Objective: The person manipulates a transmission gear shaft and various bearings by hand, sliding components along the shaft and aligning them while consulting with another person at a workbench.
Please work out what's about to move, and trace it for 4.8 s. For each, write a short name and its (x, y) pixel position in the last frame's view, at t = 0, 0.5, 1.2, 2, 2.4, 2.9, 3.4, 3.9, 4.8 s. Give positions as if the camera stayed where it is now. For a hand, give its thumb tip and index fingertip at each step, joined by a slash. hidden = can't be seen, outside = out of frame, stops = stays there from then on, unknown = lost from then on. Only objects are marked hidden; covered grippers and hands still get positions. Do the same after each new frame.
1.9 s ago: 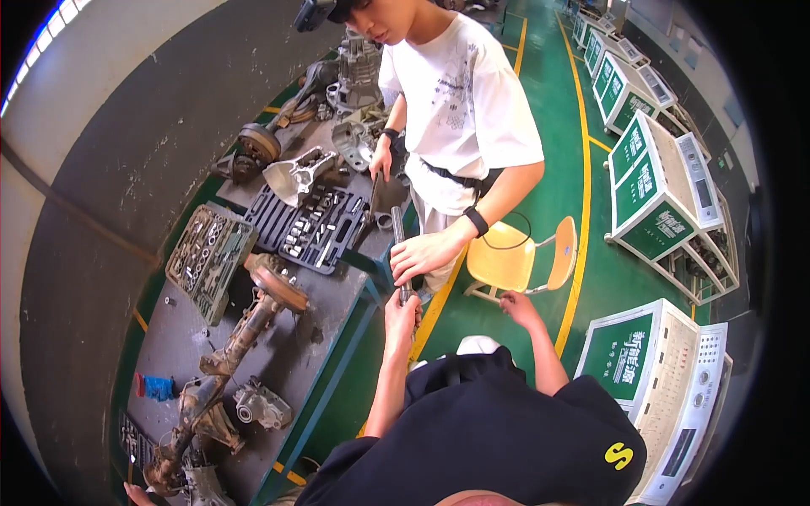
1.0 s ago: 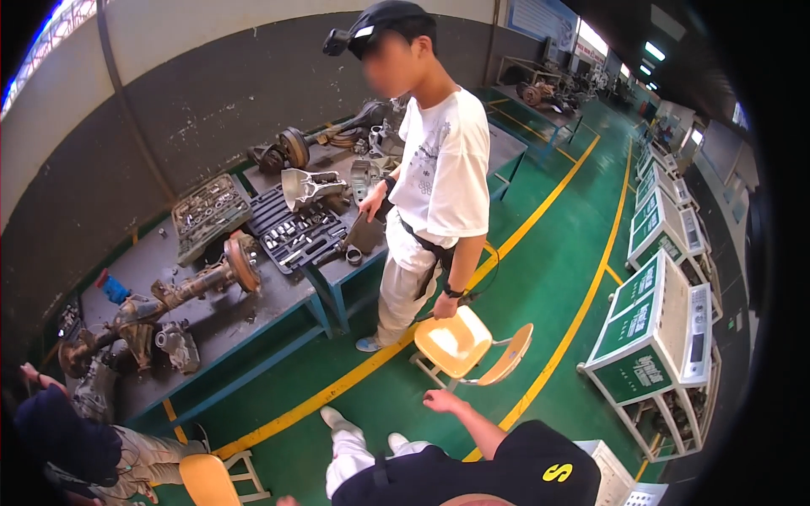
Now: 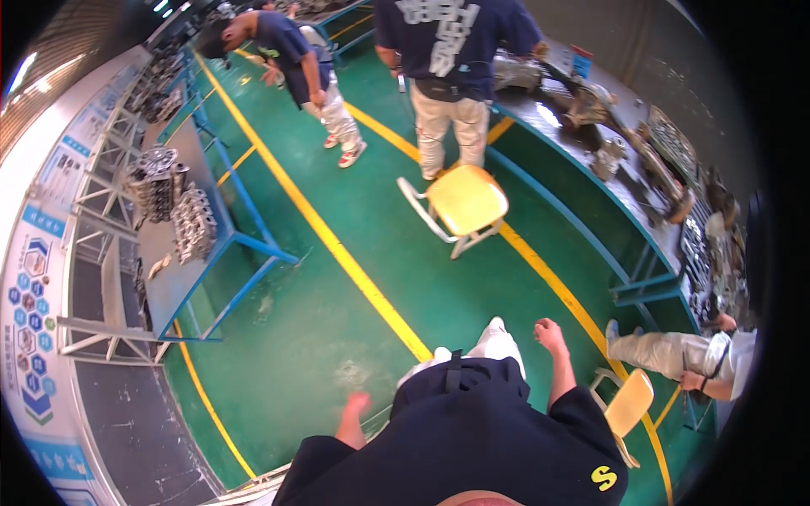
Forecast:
left hand: (369, 394)/(369, 399) (354, 344)/(357, 343) (334, 318)/(338, 322) (280, 194)/(284, 197) (273, 203)/(277, 207) (264, 187)/(269, 192) (262, 180)/(264, 184) (289, 110)/(290, 114) (307, 68)/(308, 70)
right hand: (538, 326)/(537, 323) (512, 319)/(514, 325) (371, 191)/(378, 192) (395, 161)/(396, 164) (366, 131)/(367, 132) (293, 113)/(298, 114) (369, 103)/(370, 107) (350, 68)/(352, 71) (380, 54)/(382, 57)

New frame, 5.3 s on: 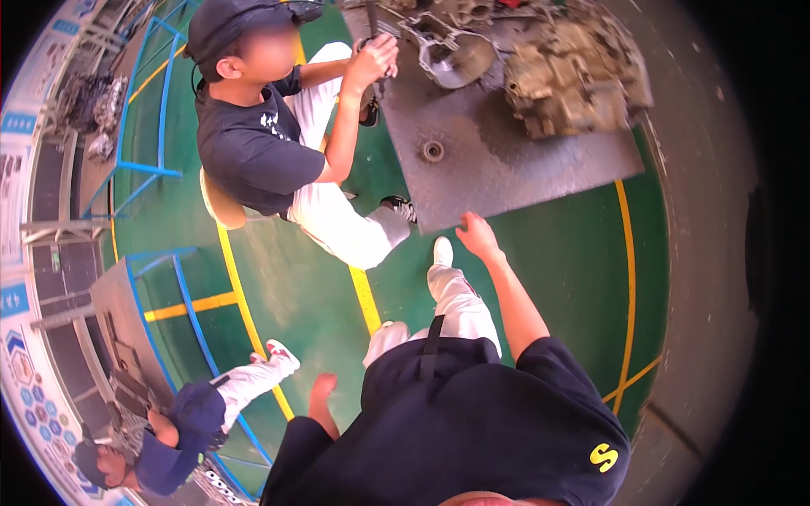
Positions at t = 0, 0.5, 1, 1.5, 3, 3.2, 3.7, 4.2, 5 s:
small ring-shaped metal gear: (433, 151) (427, 151) (460, 178) (462, 189) (460, 189) stops
left hand: (335, 373)/(336, 378) (409, 400)/(409, 397) (500, 389)/(501, 386) (502, 376)/(504, 372) (484, 372)/(487, 369) (454, 414)/(443, 400) (393, 453)/(359, 414) (418, 423)/(397, 387) (438, 406)/(426, 378)
right hand: (459, 230)/(464, 218) (434, 166)/(423, 148) (464, 183)/(452, 163) (464, 191)/(451, 173) (470, 191)/(451, 177) (471, 190)/(453, 177) (464, 187)/(446, 173) (471, 190)/(454, 175) (463, 186)/(451, 172)

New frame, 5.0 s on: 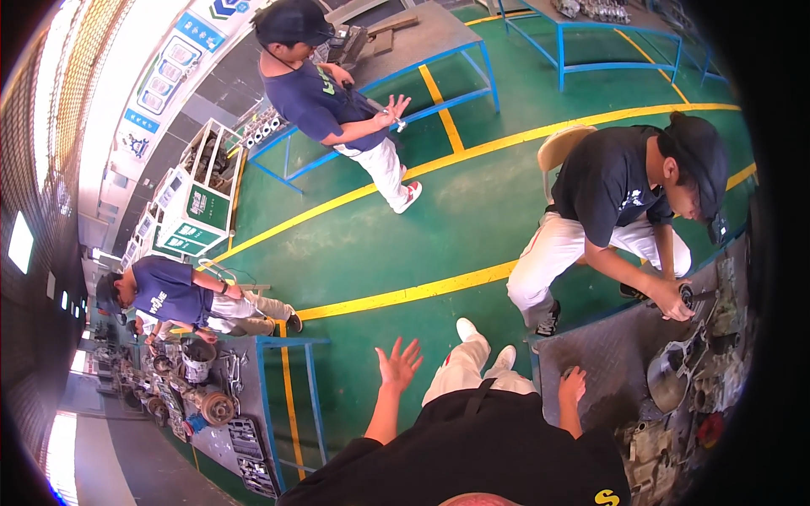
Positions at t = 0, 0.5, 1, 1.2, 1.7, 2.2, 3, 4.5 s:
right hand: (564, 379)/(577, 369) (572, 379)/(584, 376) (570, 387)/(583, 380) (566, 386)/(578, 374) (562, 386)/(577, 377) (559, 384)/(575, 376) (561, 386)/(578, 375) (567, 387)/(567, 388)

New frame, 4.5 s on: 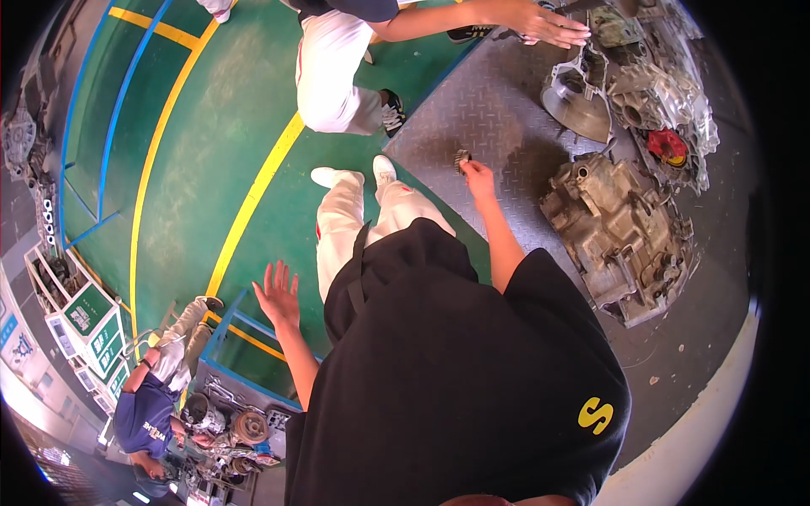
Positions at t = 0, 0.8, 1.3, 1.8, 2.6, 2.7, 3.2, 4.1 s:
small ring-shaped metal gear: (463, 159) (464, 171) (459, 173) (460, 175) (459, 179) (460, 178) (460, 179) hidden
left hand: (253, 282)/(271, 263) (249, 282)/(266, 261) (261, 237)/(277, 221) (275, 242)/(282, 236) (293, 253)/(293, 253) stops
right hand: (461, 165)/(463, 166) (464, 172)/(464, 183) (458, 175)/(471, 182) (451, 172)/(457, 181) (452, 181)/(460, 180) (451, 182)/(460, 182) (449, 186)/(458, 182) (451, 188)/(466, 173)

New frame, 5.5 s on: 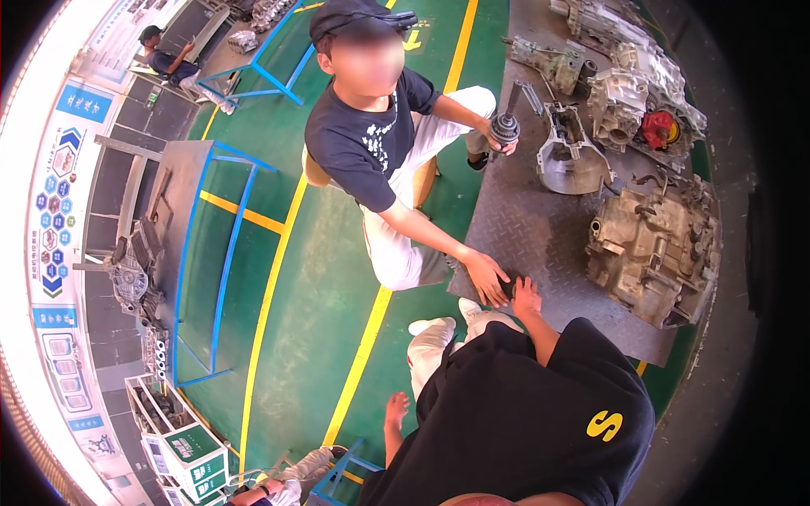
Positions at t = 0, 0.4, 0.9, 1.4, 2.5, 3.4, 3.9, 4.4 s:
right hand: (513, 301)/(519, 278) (514, 299)/(515, 277) (517, 297)/(515, 279) (516, 297)/(515, 280) (513, 302)/(515, 280) (508, 192)/(536, 174) (501, 83)/(510, 96) (521, 85)/(524, 96)

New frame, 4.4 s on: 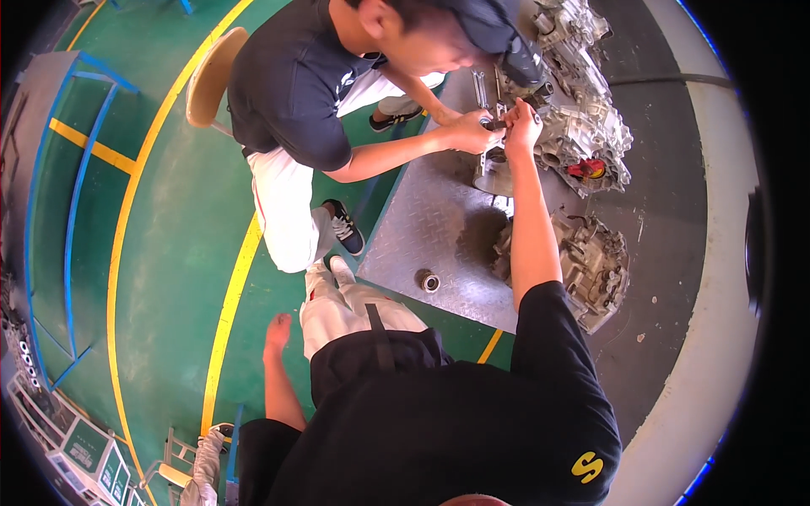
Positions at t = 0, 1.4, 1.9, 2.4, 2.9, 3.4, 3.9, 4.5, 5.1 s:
small ring-shaped metal gear: (430, 282) (430, 282) (430, 282) (430, 282) (430, 282) (431, 281) (430, 284) (440, 280) (452, 275)
left hand: (286, 315)/(286, 316) (284, 297)/(282, 299) (284, 291)/(281, 292) (287, 293)/(283, 295) (274, 282)/(271, 282) (266, 283)/(264, 283) (275, 347)/(274, 347) (295, 343)/(289, 339) (303, 340)/(300, 338)
right hand: (517, 99)/(516, 112) (537, 121)/(529, 130) (536, 118)/(533, 130) (535, 106)/(529, 115) (444, 297)/(453, 294) (410, 277)/(442, 269) (406, 286)/(426, 270) (419, 275)/(420, 274) (427, 278)/(443, 265)

